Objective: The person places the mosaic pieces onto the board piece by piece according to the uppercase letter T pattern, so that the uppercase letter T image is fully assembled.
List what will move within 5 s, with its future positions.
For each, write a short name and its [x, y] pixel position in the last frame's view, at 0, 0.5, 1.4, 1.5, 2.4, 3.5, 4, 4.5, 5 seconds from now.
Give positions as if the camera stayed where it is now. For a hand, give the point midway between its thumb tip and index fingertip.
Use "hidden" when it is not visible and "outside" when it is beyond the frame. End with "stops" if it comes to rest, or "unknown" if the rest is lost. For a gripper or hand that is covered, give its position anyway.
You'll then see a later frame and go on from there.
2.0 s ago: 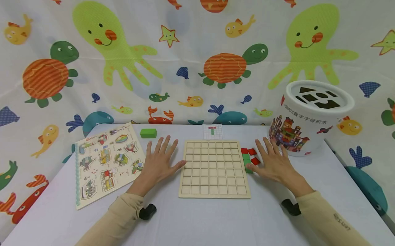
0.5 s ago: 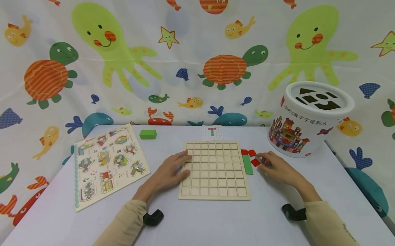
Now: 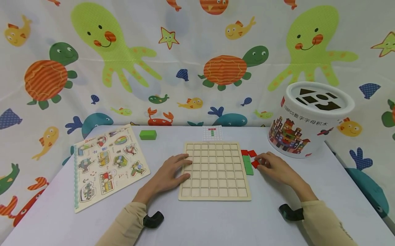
red square mosaic tile: [256, 164] [254, 165] [242, 156] [240, 155] [220, 149] [206, 152] stops
right hand: [254, 164] [254, 164] [241, 154] [239, 153] [219, 148] [205, 150] [203, 151] [204, 151] [214, 149]

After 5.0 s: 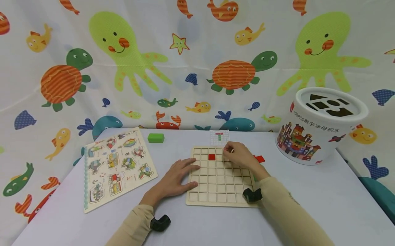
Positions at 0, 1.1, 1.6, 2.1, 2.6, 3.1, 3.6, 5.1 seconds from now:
red square mosaic tile: [260, 159] hidden [260, 158] [260, 158] [260, 157] [254, 156] [244, 154] [223, 156]
right hand: [221, 153] [249, 156] [256, 156] [258, 160] [258, 157] [253, 154] [243, 151] [223, 155]

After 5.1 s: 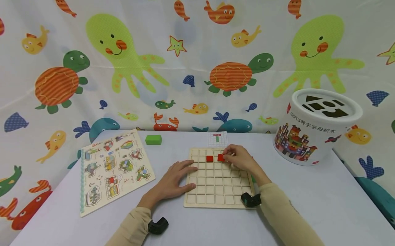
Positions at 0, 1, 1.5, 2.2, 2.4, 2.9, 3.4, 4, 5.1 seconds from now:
right hand: [220, 156] [216, 157] [216, 157] [221, 156] [225, 156] [237, 155] [247, 157] [249, 159] [245, 152]

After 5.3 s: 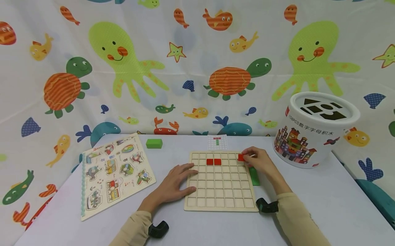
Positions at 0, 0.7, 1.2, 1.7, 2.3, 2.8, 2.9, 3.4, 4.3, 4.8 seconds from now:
red square mosaic tile: [241, 157] [231, 159] [227, 162] stops
right hand: [241, 155] [230, 157] [226, 159] [224, 160] [225, 159] [235, 157] [238, 158] [248, 166] [251, 168] [250, 165]

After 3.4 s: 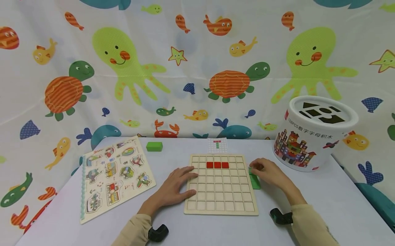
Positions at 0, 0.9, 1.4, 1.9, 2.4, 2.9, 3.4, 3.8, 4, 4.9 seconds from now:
green square mosaic tile: [251, 170] [252, 171] [252, 169] [245, 168] [237, 167] [232, 168] [227, 168] [222, 169] [221, 170] [217, 172]
right hand: [248, 169] [251, 172] [250, 168] [243, 166] [236, 165] [231, 165] [225, 166] [222, 166] [220, 167] [217, 170]

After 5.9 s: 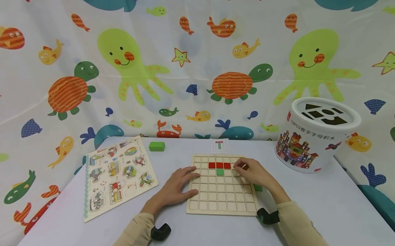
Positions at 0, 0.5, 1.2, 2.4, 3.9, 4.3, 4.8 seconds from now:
green square mosaic tile: [256, 181] [256, 181] [256, 180] [244, 176] [223, 180] stops
right hand: [231, 169] [247, 174] [254, 180] [242, 175] [221, 178] stops

